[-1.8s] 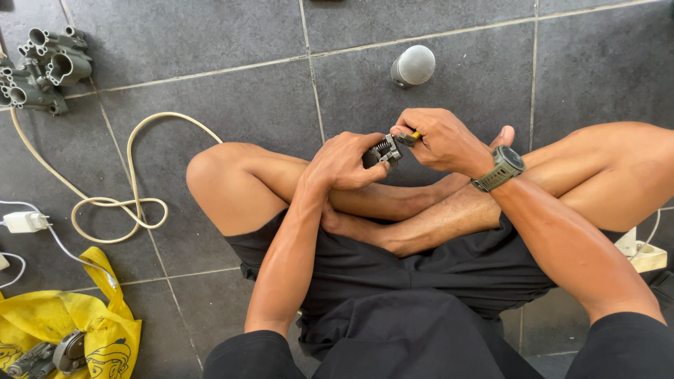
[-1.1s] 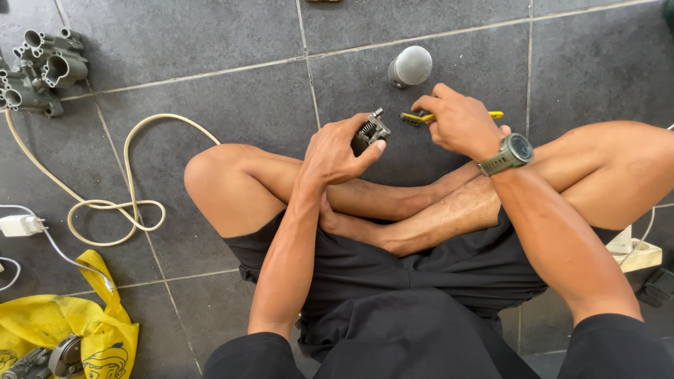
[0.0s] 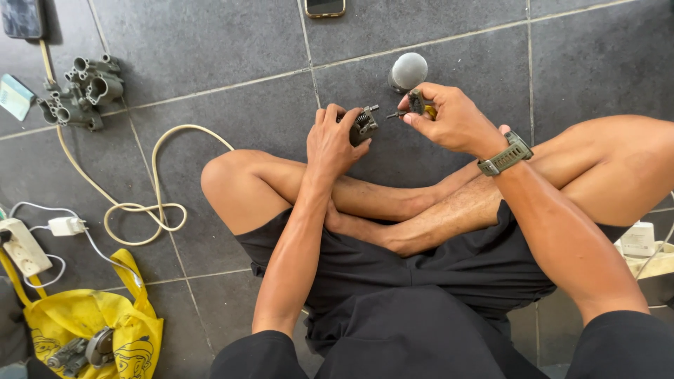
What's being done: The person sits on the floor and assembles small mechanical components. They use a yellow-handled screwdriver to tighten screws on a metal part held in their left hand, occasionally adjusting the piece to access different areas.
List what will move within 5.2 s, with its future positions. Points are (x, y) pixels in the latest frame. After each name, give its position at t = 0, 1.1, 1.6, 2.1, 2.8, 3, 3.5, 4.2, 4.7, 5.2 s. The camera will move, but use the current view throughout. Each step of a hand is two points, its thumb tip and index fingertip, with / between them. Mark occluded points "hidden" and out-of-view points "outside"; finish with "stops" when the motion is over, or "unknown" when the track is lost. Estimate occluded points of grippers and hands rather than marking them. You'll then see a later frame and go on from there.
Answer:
small dark metal part with spring: (361, 125) (354, 122) (366, 123) (377, 124) (377, 126) (377, 127) (374, 130) (366, 123) (356, 121) (352, 120)
yellow-handled tool: (424, 106) (423, 100) (423, 103) (427, 108) (424, 113) (426, 114) (420, 119) (416, 125) (422, 109) (420, 109)
left hand: (368, 143)/(358, 111) (367, 143)/(347, 101) (386, 125)/(373, 96) (400, 118)/(397, 115) (399, 121)/(398, 117) (398, 121)/(394, 119) (395, 123)/(392, 121) (394, 128)/(391, 125) (382, 134)/(345, 93) (366, 140)/(344, 107)
right hand: (412, 116)/(403, 108) (413, 107)/(408, 103) (416, 108)/(410, 105) (415, 111)/(410, 109) (412, 116)/(409, 122) (411, 117)/(410, 115) (407, 121)/(409, 123) (402, 128)/(405, 130) (412, 112)/(408, 107) (412, 113)/(408, 108)

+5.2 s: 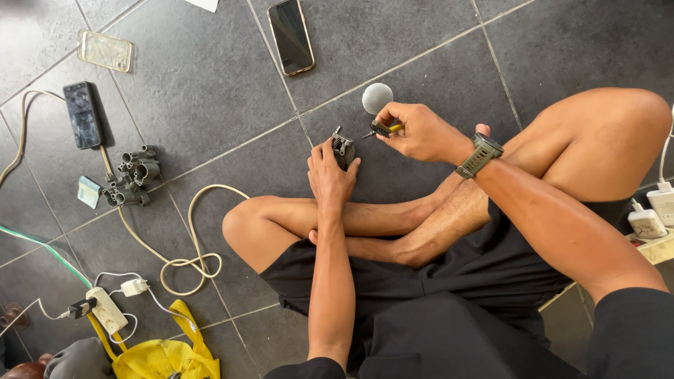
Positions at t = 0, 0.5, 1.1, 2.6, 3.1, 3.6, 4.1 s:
small dark metal part with spring: (342, 151) (352, 151) (360, 150) (363, 151) (365, 150) stops
yellow-handled tool: (390, 130) (387, 134) (388, 137) (390, 137) (398, 137) stops
small metal screw: (369, 136) (368, 142) (373, 147) (374, 148) (375, 149) (379, 150) (382, 147)
left hand: (359, 165)/(333, 141) (365, 162)/(347, 138) (370, 164)/(356, 140) (373, 168)/(360, 142) (373, 166)/(361, 140) stops
right hand: (383, 134)/(379, 131) (385, 139)/(377, 134) (386, 144)/(379, 140) (378, 144)/(385, 145) (384, 145)/(386, 144) (389, 147)/(386, 145) (390, 148)/(385, 143)

